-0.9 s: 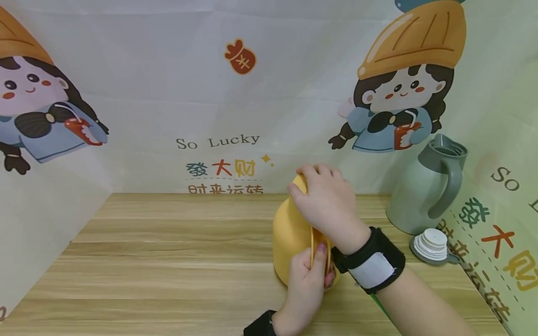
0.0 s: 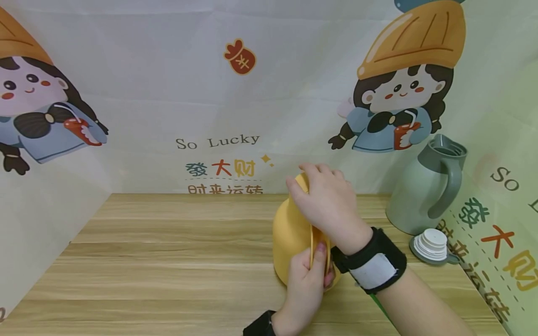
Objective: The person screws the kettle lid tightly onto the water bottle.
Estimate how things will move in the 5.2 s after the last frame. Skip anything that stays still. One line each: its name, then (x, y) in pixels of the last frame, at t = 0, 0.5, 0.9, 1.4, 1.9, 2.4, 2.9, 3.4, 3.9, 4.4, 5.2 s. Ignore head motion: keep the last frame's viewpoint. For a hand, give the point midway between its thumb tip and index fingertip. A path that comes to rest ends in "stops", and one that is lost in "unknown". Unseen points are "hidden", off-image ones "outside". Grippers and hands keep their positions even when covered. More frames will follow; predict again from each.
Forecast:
right hand: (287, 172) (288, 172) (286, 175) (288, 186) (286, 193) (284, 192) (283, 187) (286, 186) (284, 184) (286, 183) (287, 174)

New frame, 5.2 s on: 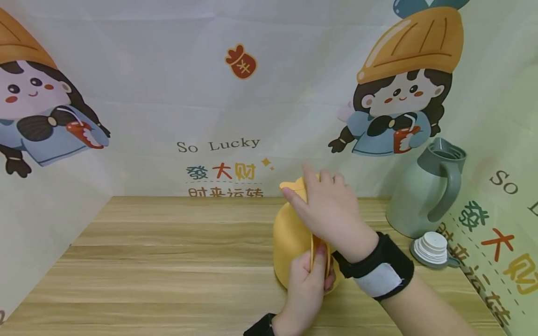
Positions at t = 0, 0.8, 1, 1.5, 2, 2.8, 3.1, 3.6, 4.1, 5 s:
right hand: (287, 177) (287, 194) (287, 195) (284, 191) (289, 187) (289, 182) (289, 182) (291, 181) (287, 180) (281, 202)

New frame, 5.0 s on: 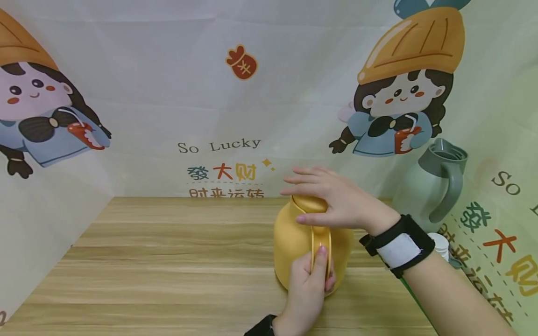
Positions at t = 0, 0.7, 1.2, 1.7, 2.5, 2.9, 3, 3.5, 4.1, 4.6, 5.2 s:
right hand: (281, 203) (284, 197) (282, 193) (282, 188) (285, 184) (285, 183) (285, 182) (288, 177) (288, 191) stops

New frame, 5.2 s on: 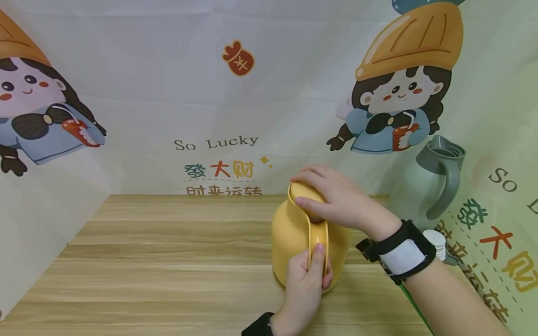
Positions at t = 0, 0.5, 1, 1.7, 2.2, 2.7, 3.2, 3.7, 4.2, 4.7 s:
right hand: (284, 189) (284, 185) (284, 182) (286, 181) (287, 180) (287, 180) (287, 180) (297, 170) (291, 189) (291, 189)

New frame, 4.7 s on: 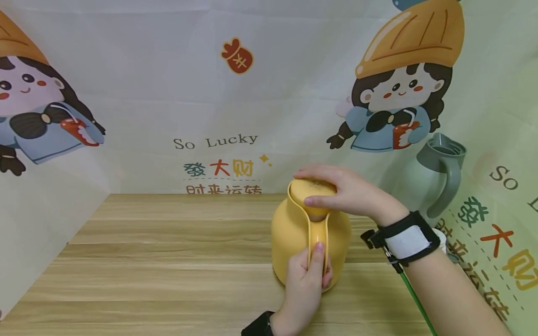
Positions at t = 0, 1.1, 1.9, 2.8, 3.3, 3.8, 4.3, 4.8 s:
right hand: (290, 188) (289, 183) (290, 182) (292, 182) (293, 180) stops

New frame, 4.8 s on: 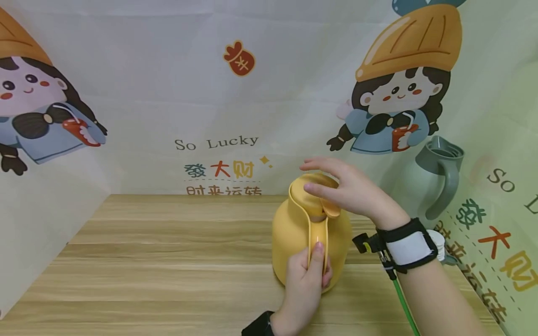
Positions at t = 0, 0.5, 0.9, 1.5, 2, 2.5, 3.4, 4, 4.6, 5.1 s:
left hand: (315, 253) (315, 252) (315, 253) (315, 252) (314, 251) (314, 251) (311, 250) (313, 251) (312, 251) (298, 244)
right hand: (293, 178) (289, 188) (289, 186) (289, 184) (290, 182) (290, 181) (294, 179) (342, 177) (333, 206) (322, 205)

